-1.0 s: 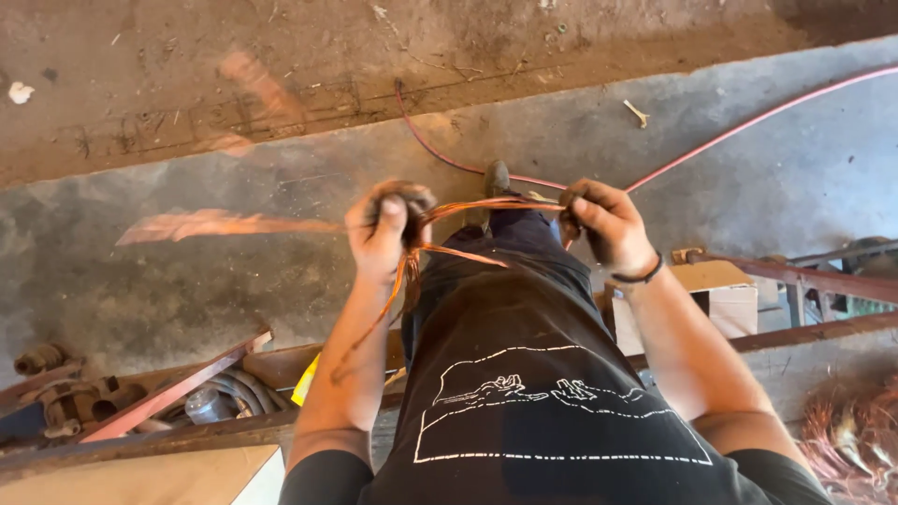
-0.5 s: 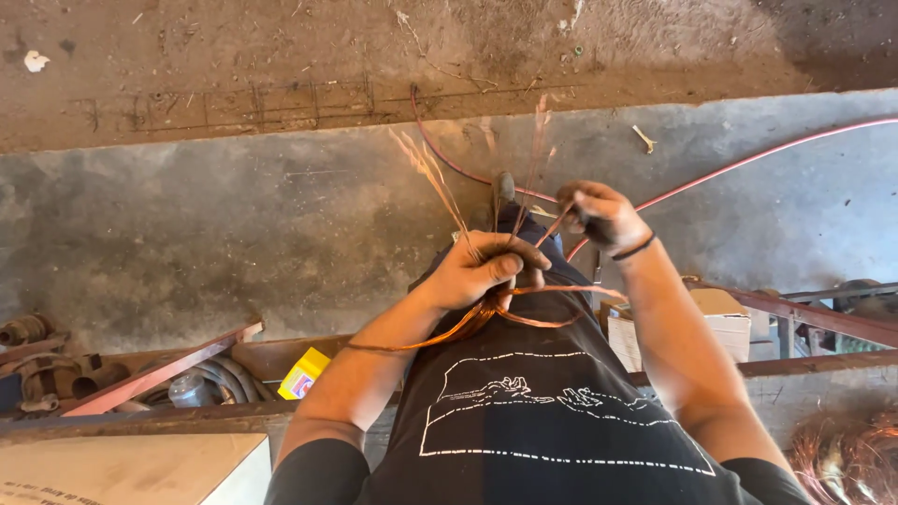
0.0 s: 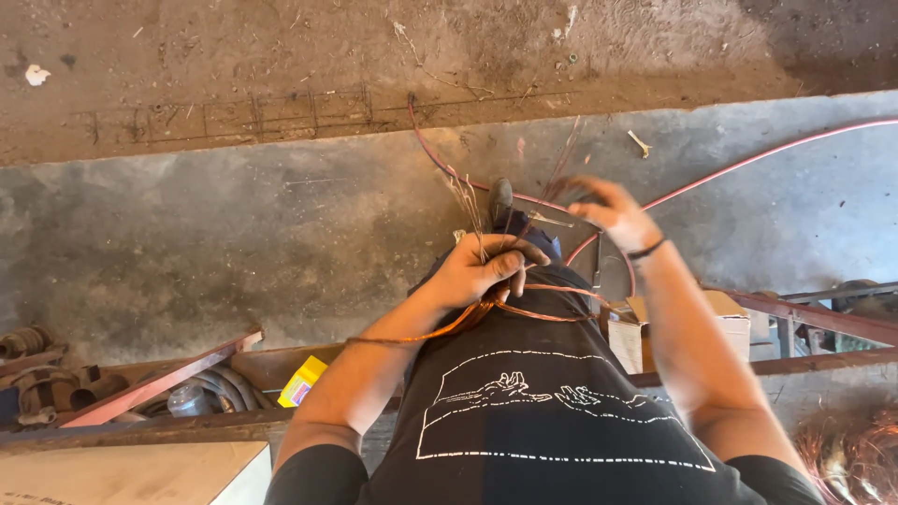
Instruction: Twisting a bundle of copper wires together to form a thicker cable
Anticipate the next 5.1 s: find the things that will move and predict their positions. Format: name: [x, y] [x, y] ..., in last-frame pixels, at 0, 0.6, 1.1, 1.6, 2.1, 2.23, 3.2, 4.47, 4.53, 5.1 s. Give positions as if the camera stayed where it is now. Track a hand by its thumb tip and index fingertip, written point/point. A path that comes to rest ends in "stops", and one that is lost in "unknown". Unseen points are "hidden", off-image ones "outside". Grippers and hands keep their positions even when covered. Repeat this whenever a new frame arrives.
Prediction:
bundle of copper wires: [497, 288] [512, 276] [514, 274] [513, 276] [516, 287] [514, 288] [514, 277] [516, 281] [515, 284] [510, 286]
left hand: [523, 260]/[542, 260] [525, 247]/[546, 242] [523, 241]/[544, 241] [520, 241]/[538, 243] [530, 255]/[539, 266] [528, 257]/[538, 267] [522, 246]/[542, 259] [533, 249]/[536, 260] [532, 248]/[531, 258] [535, 253]/[550, 263]
right hand: [568, 214]/[562, 197] [540, 212]/[538, 207] [548, 200]/[544, 200] [552, 202]/[550, 201] [519, 233]/[512, 218] [535, 214]/[522, 217] [528, 206]/[527, 200] [545, 215]/[530, 184] [540, 234]/[524, 183] [607, 184]/[579, 217]

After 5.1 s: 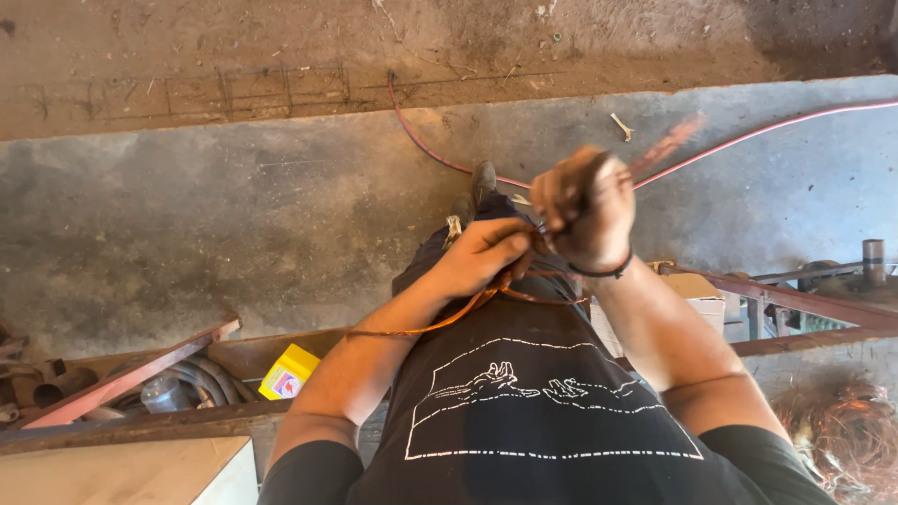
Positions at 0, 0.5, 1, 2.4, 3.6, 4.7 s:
bundle of copper wires: [502, 278] [492, 263] [424, 187] [409, 179] [385, 179] [367, 175]
left hand: [528, 243]/[542, 252] [527, 220]/[535, 228] [512, 222]/[523, 225] [498, 202]/[506, 198] [456, 199]/[461, 189] [421, 180]/[430, 168]
right hand: [607, 172]/[575, 206] [585, 195]/[579, 201] [565, 261]/[557, 282] [579, 247]/[577, 245] [565, 247]/[557, 268] [558, 216]/[580, 185]

